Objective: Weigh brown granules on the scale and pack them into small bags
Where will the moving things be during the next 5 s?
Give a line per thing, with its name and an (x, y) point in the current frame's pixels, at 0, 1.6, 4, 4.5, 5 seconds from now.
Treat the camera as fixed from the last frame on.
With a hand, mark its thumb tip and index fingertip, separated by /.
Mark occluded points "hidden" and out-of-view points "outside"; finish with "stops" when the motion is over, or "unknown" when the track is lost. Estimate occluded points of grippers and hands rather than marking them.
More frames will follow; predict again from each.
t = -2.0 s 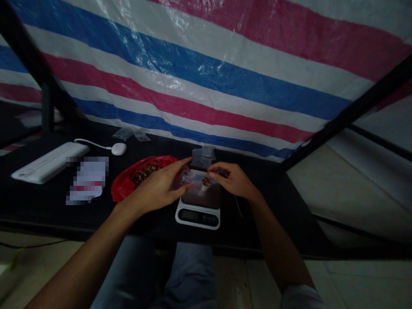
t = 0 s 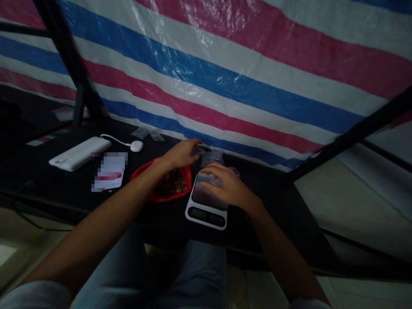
small clear zip bag: (201, 154) (202, 160) (206, 163) stops
left hand: (199, 155)/(203, 143) (200, 160)/(198, 151) (166, 182)/(173, 179) (168, 177)/(174, 179) (170, 178)/(175, 181)
right hand: (202, 183)/(198, 175) (219, 181)/(211, 181) (178, 182)/(174, 180) (193, 170)/(188, 171) (218, 180)/(215, 182)

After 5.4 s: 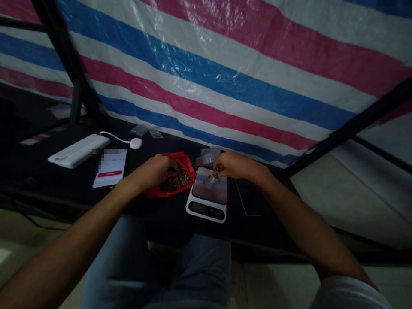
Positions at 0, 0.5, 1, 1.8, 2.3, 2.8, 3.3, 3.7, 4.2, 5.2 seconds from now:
small clear plastic scoop: (214, 179) (214, 179) (214, 179) (214, 179) (214, 179) (214, 179) (214, 179) (216, 178) (223, 171) (216, 158)
left hand: (175, 174)/(180, 175) (211, 171)/(216, 172) (216, 175)/(222, 178) (206, 182)/(208, 178) (205, 175)/(209, 179) (218, 174)/(219, 182) (212, 162)/(221, 162) (215, 163)/(213, 154) (213, 161)/(213, 144) (211, 176)/(208, 152)
right hand: (217, 177)/(215, 177) (219, 171)/(214, 174) (223, 179)/(220, 181) (221, 167)/(217, 168) (223, 167)/(219, 168) (224, 168)/(220, 169) (226, 168)/(222, 168) (219, 186)/(215, 174) (223, 174)/(221, 167) (217, 164)/(208, 152)

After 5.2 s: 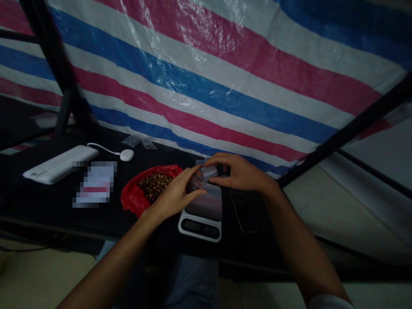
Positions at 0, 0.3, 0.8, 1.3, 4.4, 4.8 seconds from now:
small clear plastic scoop: (210, 173) (214, 185) (211, 189) (209, 193) stops
small clear zip bag: (196, 182) (191, 174) (200, 174) (195, 182) (188, 159) (188, 159)
left hand: (205, 191)/(202, 166) (199, 177)/(195, 157) (207, 179)/(208, 163) (193, 174)/(191, 176) (160, 193)/(167, 193) (158, 190)/(166, 192)
right hand: (211, 180)/(202, 167) (214, 191)/(209, 180) (204, 178)/(203, 179) (204, 176)/(204, 179) (210, 195)/(206, 191) (210, 186)/(204, 187)

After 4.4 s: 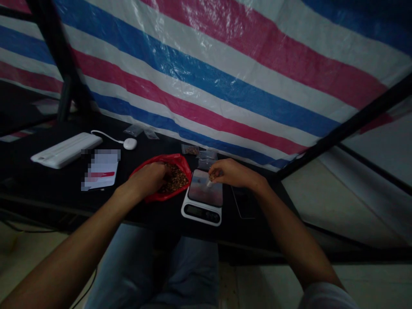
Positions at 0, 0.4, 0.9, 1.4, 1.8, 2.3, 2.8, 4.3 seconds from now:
left hand: (163, 181)/(170, 181) (162, 177)/(170, 180) (166, 177)/(173, 178) (208, 167)/(213, 168) (219, 178)/(224, 177) (217, 180)/(222, 181) (170, 178)/(176, 175) (213, 178)/(215, 183)
right hand: (212, 183)/(208, 179) (212, 175)/(206, 175) (198, 174)/(194, 178) (217, 166)/(214, 168) (219, 166)/(215, 167) (220, 167)/(216, 168) (218, 168)/(215, 170) (219, 171)/(216, 172)

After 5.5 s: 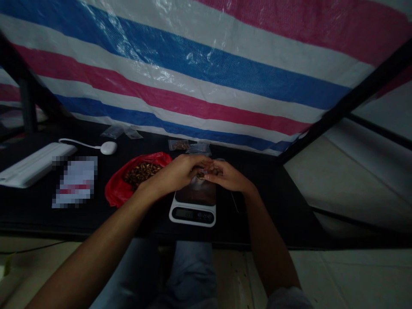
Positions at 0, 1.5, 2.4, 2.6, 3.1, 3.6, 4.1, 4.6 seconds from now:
left hand: (201, 169)/(214, 165) (159, 182)/(164, 181) (203, 171)/(206, 176) (202, 175)/(206, 177) (200, 175)/(207, 176) (200, 175)/(209, 171) (199, 173)/(212, 166) (204, 168)/(215, 161)
right hand: (203, 177)/(201, 171) (207, 168)/(207, 168) (207, 172)/(207, 171) (205, 175)/(206, 174) (204, 174)/(204, 174) (204, 172)/(204, 173) (206, 170)/(204, 171) (207, 168)/(205, 168)

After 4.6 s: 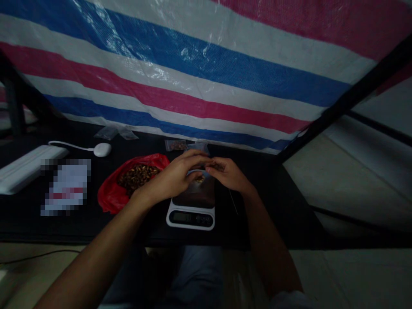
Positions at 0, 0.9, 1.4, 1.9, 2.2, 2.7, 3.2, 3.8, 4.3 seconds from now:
small clear plastic scoop: (198, 180) (198, 180) (198, 180) (197, 179) (196, 178) (199, 175) (195, 170) (171, 163) (195, 179)
small clear zip bag: hidden (201, 149) (183, 173) (182, 179) (178, 179) (184, 179) (180, 176) (163, 173) (173, 154)
left hand: (201, 170)/(213, 162) (204, 159)/(206, 148) (184, 179)/(190, 154) (188, 188)/(184, 160) (183, 184)/(184, 167) (190, 187)/(190, 165) (188, 182)/(185, 158) (175, 180)/(170, 149) (177, 153)/(179, 141)
right hand: (205, 169)/(204, 169) (215, 158)/(212, 155) (194, 176)/(193, 173) (188, 177)/(188, 181) (199, 179)/(196, 167) (200, 182)/(195, 170) (193, 179)/(183, 169) (174, 172)/(162, 165) (195, 184)/(191, 173)

